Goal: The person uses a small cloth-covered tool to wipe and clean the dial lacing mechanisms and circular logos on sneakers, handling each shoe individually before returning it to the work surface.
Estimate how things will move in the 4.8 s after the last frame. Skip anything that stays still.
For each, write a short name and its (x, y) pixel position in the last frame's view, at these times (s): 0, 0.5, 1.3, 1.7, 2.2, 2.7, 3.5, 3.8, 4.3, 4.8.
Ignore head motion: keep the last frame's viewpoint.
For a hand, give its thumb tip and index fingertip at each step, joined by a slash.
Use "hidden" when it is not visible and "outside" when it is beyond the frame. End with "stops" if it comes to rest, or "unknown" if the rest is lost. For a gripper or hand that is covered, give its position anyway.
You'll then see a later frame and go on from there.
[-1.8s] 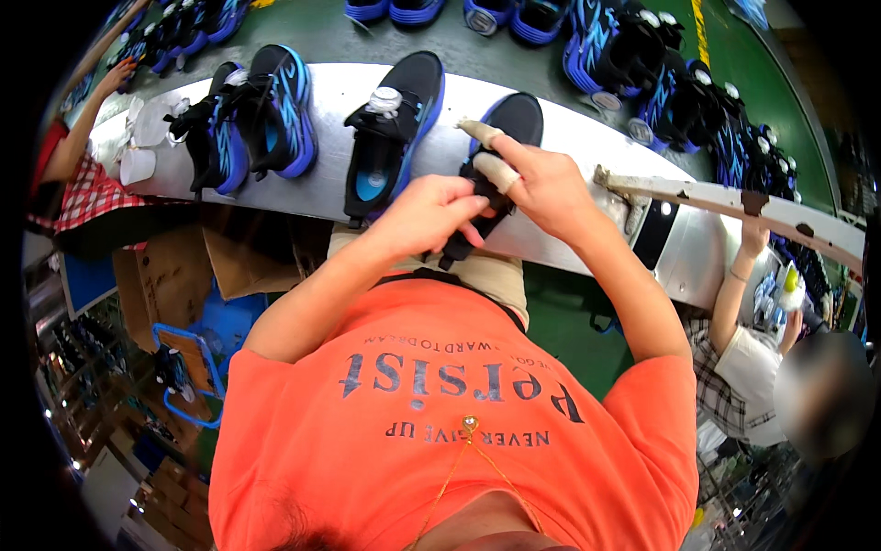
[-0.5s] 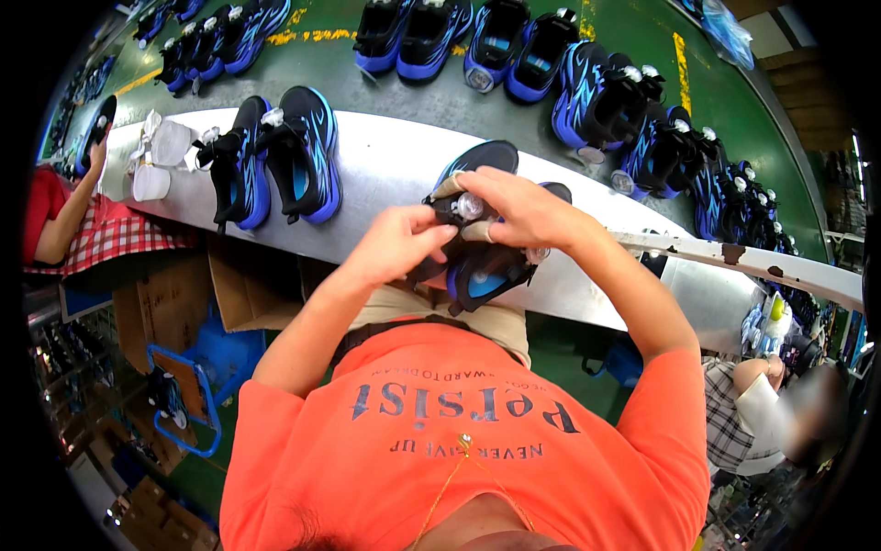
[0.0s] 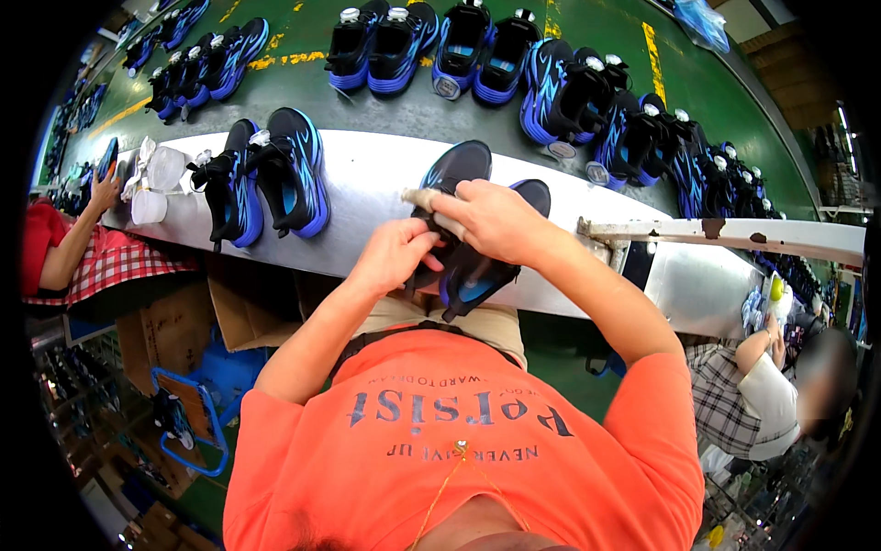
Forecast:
black and blue dial sneaker: (443, 214) (449, 224) (456, 226) (467, 215) stops
left hand: (432, 239)/(441, 245) (436, 243)/(437, 252) (462, 238)/(483, 212) (473, 251)/(475, 239) (483, 288)/(486, 293) (490, 277)/(505, 279) (494, 282)/(503, 287) (498, 283)/(507, 288) (488, 285)/(500, 290) (472, 291)/(479, 297)
right hand: (447, 222)/(423, 189) (487, 209)/(473, 181) (507, 268)/(510, 231) (506, 267)/(511, 232) (506, 266)/(512, 234) (506, 274)/(509, 239) (524, 245)/(546, 205) (535, 245)/(535, 214) (514, 259)/(511, 232) (529, 250)/(515, 234)

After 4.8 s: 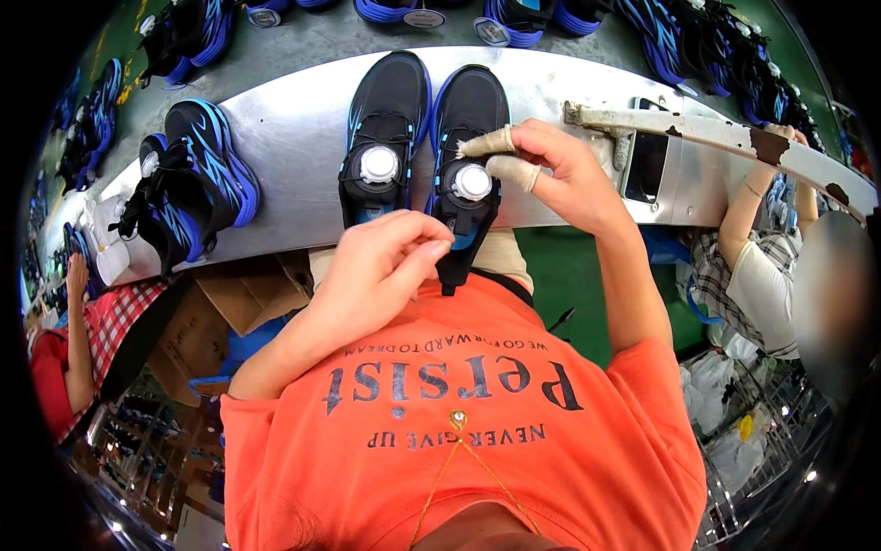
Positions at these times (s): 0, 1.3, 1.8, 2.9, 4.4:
black and blue dial sneaker: (383, 152) (383, 152) (383, 152) (381, 172) (394, 186)
left hand: (430, 242)/(442, 244) (452, 207)/(479, 207) (453, 207)/(481, 205) (396, 186)/(408, 145) (325, 224)/(354, 223)
right hand: (498, 167)/(476, 148) (477, 211)/(452, 183) (480, 213)/(460, 155) (358, 102)/(345, 67) (365, 106)/(356, 74)

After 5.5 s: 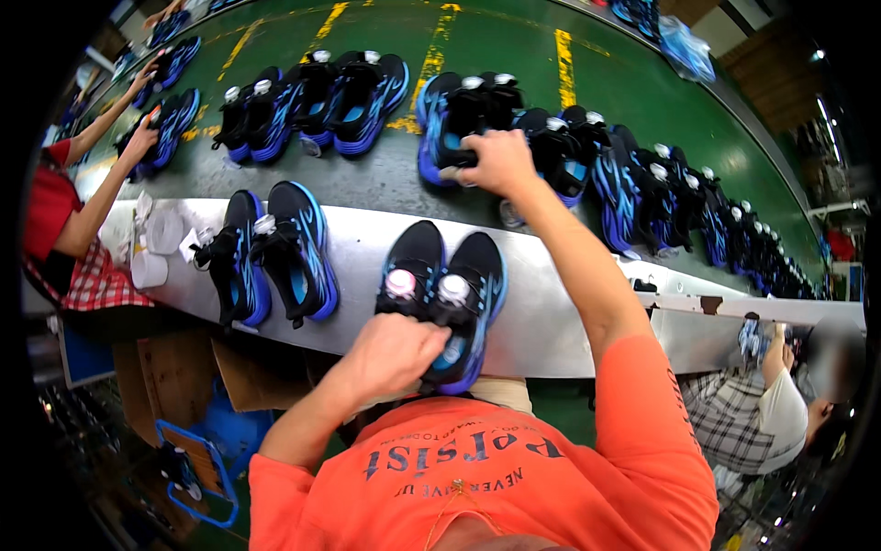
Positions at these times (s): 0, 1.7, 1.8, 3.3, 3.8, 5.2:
black and blue dial sneaker: (407, 282) (360, 145) stops
black and blue dial sneaker: (464, 306) (411, 171) stops
black and blue dial sneaker: (317, 102) (267, 85) (275, 95) (442, 306) (442, 306) (467, 307)
black and blue dial sneaker: (368, 102) (324, 82) (339, 99) (509, 325) (508, 339) (510, 352)
pair of black and blue sneakers: (468, 121) (693, 306) stops
left hand: (440, 342)/(432, 341) (282, 88)/(273, 77) (281, 91)/(273, 78) (496, 350)/(499, 363) (471, 362)/(479, 353) (461, 333)/(471, 337)
right hand: (444, 177)/(466, 150) (663, 360)/(663, 350) (652, 359)/(650, 350) (524, 349)/(502, 328) (512, 328)/(502, 281) (461, 316)/(435, 276)

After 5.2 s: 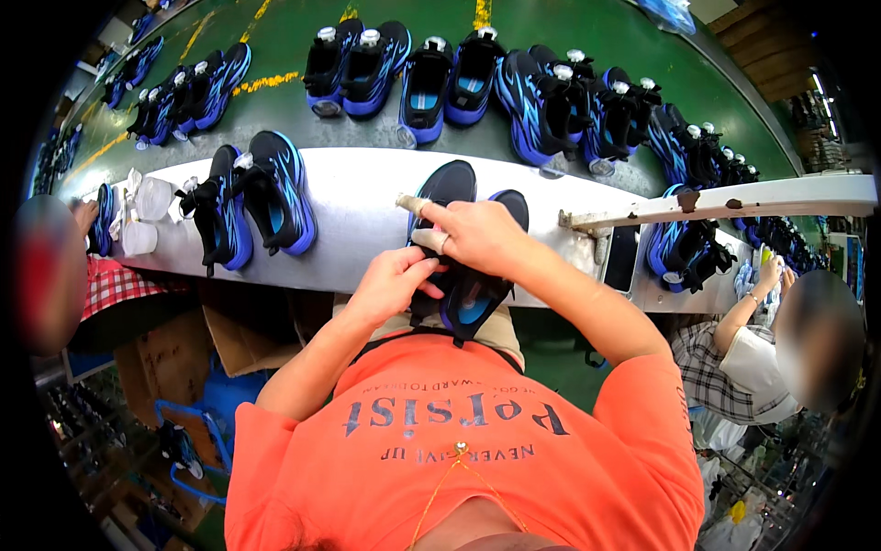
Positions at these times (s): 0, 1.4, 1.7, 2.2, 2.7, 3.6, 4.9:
black and blue dial sneaker: (438, 227) (447, 244) (461, 236) (461, 236) (461, 236) (447, 269) (442, 258)
left hand: (433, 256)/(445, 262) (442, 262)/(467, 239) (461, 284)/(465, 256) (483, 298)/(499, 304) (487, 304)/(502, 310) (453, 280)/(480, 250) (463, 275)/(457, 237)
right hand: (434, 239)/(406, 200) (493, 296)/(493, 266) (496, 290)/(498, 259) (506, 295)/(503, 265) (499, 306)/(497, 272) (427, 192)/(426, 170) (425, 207)/(422, 186)

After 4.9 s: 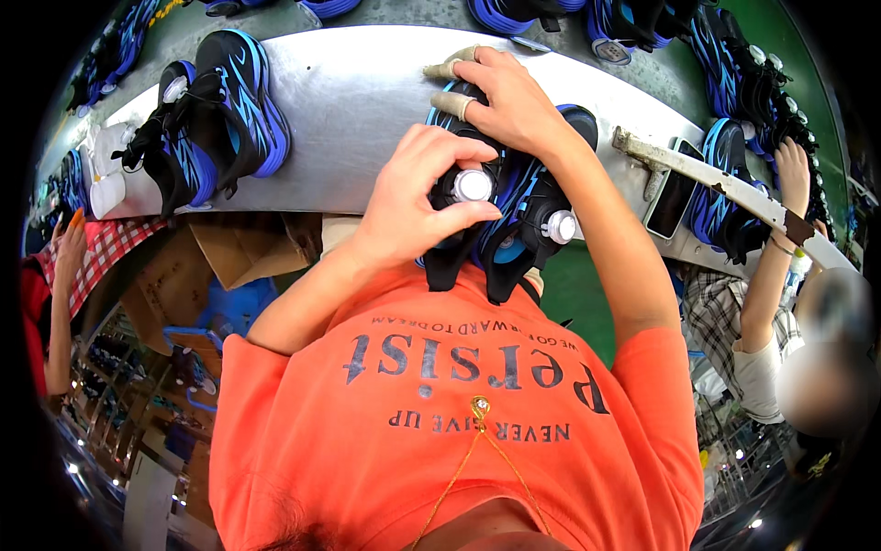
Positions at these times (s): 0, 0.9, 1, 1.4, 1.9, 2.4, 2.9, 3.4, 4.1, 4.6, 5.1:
black and blue dial sneaker: (463, 186) (452, 162) (442, 153) (364, 113) (374, 88) outside stops
black and blue dial sneaker: (537, 214) (522, 192) (520, 178) (441, 131) (452, 118) outside stops
black and blue dial sneaker: (456, 8) (456, 8) (456, 8) (456, 8) (456, 8) outside (226, 84) (341, 132) (344, 118) stops
black and blue dial sneaker: hidden outside outside outside outside outside (358, 26) (450, 113) (481, 138) (486, 127) (467, 161)
pair of black and blue sneakers: (520, 14) (520, 14) (520, 14) (520, 14) outside outside stops
left hand: (490, 212)/(486, 159) (462, 281)/(485, 234) (477, 264)/(478, 238) (404, 196)/(391, 195) (403, 163)/(389, 174) outside (344, 130)/(315, 135) (407, 163)/(407, 136) (467, 169)/(458, 181) (470, 172)/(476, 182) (385, 225)/(386, 197)
right hand: (441, 103)/(438, 73) (524, 237)/(530, 196) (520, 226)/(523, 191) (490, 58)/(498, 2) outside outside (556, 111)/(544, 92) (487, 135)/(449, 74) (500, 170)/(470, 127) (473, 162)/(443, 110) (484, 94)/(459, 53)

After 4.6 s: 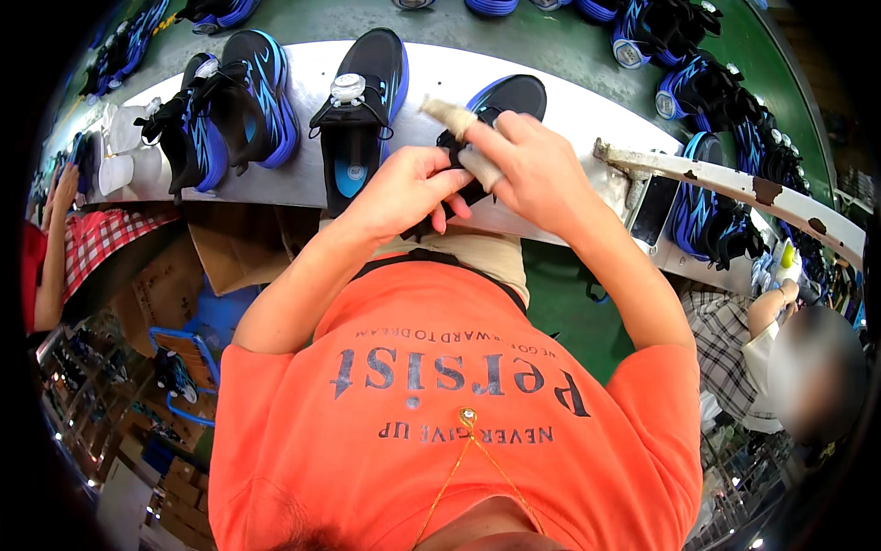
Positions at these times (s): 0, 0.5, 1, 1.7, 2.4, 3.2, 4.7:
black and blue dial sneaker: (358, 117) (358, 117) (385, 140) (405, 134) (409, 135) (412, 171) (427, 169)
black and blue dial sneaker: (485, 141) (466, 170) (473, 185) (473, 185) (473, 185) (488, 192) (498, 174)
left hand: (469, 174)/(473, 186) (388, 213)/(392, 188) (356, 146)/(362, 126) (394, 163)/(402, 174) (406, 167)/(407, 184) (435, 269)/(431, 249) (493, 238)/(506, 236)
right hand: (473, 164)/(449, 112) (485, 100)/(465, 65) (410, 141)/(370, 96) (437, 146)/(388, 110) (422, 142)/(385, 107) (505, 230)/(480, 190) (509, 219)/(504, 179)

